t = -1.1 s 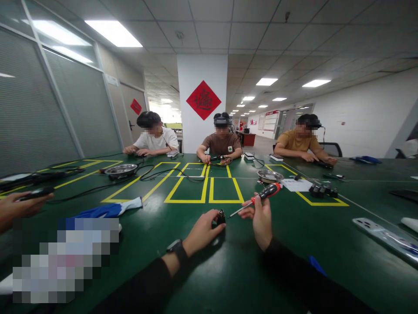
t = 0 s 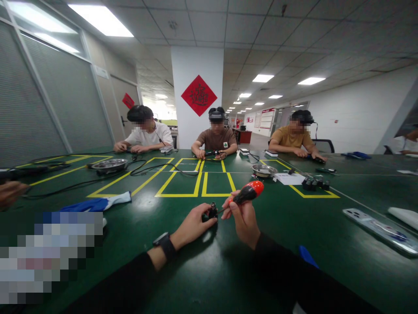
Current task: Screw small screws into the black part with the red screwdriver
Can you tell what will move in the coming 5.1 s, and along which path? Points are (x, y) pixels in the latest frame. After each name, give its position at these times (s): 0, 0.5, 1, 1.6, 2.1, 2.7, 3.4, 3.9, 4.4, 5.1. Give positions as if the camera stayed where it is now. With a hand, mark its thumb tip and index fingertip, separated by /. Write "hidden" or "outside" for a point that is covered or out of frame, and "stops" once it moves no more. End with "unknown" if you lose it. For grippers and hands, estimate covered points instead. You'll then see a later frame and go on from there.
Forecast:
red and black screwdriver: (242, 196) (241, 191) (240, 192) (236, 188) (236, 187) (235, 187) (240, 195) (239, 192) (238, 194) (237, 189)
right hand: (233, 203)/(232, 196) (233, 197)/(235, 192) (228, 198)/(234, 190) (232, 196)/(231, 188) (233, 195)/(231, 188) (231, 196)/(231, 188) (227, 201)/(233, 194) (228, 200)/(233, 193) (226, 201)/(231, 194) (231, 200)/(230, 187)

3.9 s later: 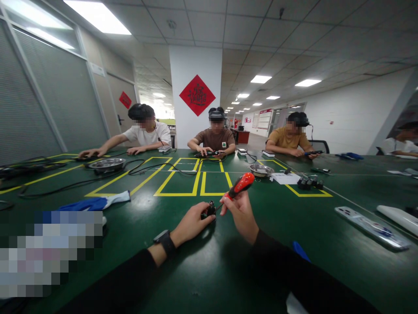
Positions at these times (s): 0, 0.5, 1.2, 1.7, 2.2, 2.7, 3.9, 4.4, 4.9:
red and black screwdriver: (236, 190) (236, 192) (235, 188) (236, 202) (236, 194) (237, 195) (235, 191) (238, 192) (253, 189)
left hand: (214, 217)/(214, 214) (214, 217)/(214, 213) (215, 217)/(214, 214) (215, 216)/(213, 215) (215, 218)/(213, 214) (216, 218)/(213, 214) (217, 220)/(213, 214) (217, 216)/(214, 215) (215, 221)/(214, 200)
right hand: (226, 198)/(231, 192) (224, 199)/(229, 192) (229, 198)/(228, 186) (221, 205)/(223, 194) (224, 202)/(220, 200) (226, 202)/(222, 200) (225, 200)/(222, 195) (227, 200)/(224, 196) (244, 189)/(240, 188)

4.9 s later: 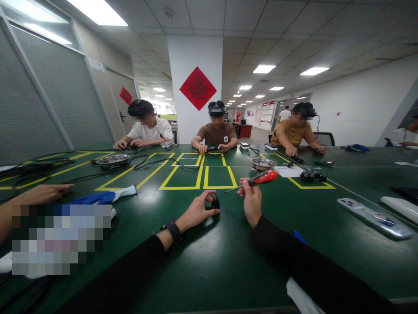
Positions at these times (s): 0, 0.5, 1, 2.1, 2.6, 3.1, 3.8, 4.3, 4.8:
red and black screwdriver: (255, 181) (240, 188) (235, 192) (243, 187) (254, 183) (249, 187) (246, 189) stops
left hand: (218, 212)/(217, 193) (206, 193)/(208, 187) (201, 200)/(198, 197) (205, 192)/(206, 195) (218, 211)/(214, 201) stops
right hand: (246, 181)/(243, 180) (233, 190)/(236, 186) (233, 189)/(234, 190) (246, 183)/(246, 185) (253, 177)/(253, 180) (247, 181)/(248, 185) (243, 182)/(245, 186) stops

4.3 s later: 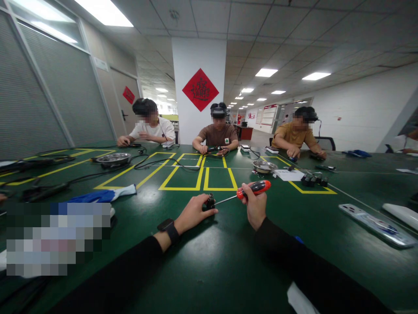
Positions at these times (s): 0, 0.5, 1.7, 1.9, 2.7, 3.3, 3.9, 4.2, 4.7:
red and black screwdriver: (247, 192) (246, 193) (243, 195) (241, 197) (251, 182) (245, 193) (245, 192) (247, 187) (247, 189)
right hand: (245, 185)/(246, 189) (244, 185)/(245, 190) (240, 183)/(238, 183) (240, 186)/(238, 188) (246, 185)/(244, 183) (234, 199)/(232, 194) (234, 197)/(234, 192) (237, 192)/(239, 185) (236, 194)/(238, 187)

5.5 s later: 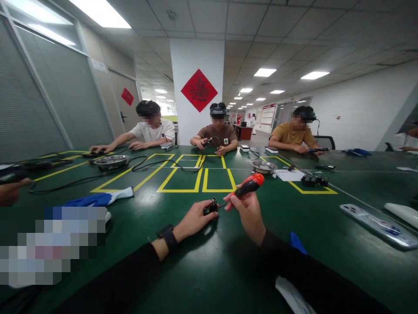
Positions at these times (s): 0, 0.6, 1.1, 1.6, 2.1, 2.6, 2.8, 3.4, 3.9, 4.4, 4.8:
right hand: (233, 196)/(237, 189) (235, 195)/(236, 187) (231, 198)/(235, 192) (230, 198)/(235, 193) (231, 197)/(234, 193) (233, 198)/(233, 190) (231, 199)/(236, 197) (233, 197)/(233, 192) (234, 195)/(237, 190) (230, 198)/(235, 192) (235, 195)/(232, 187)

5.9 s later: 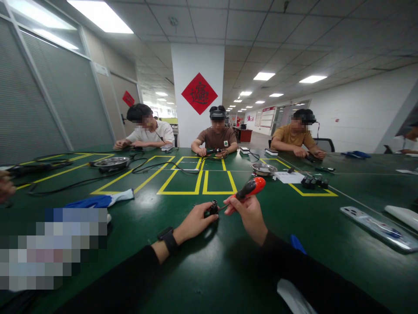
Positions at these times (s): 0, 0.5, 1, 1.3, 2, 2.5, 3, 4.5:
red and black screwdriver: (245, 192) (248, 203) (248, 200) stops

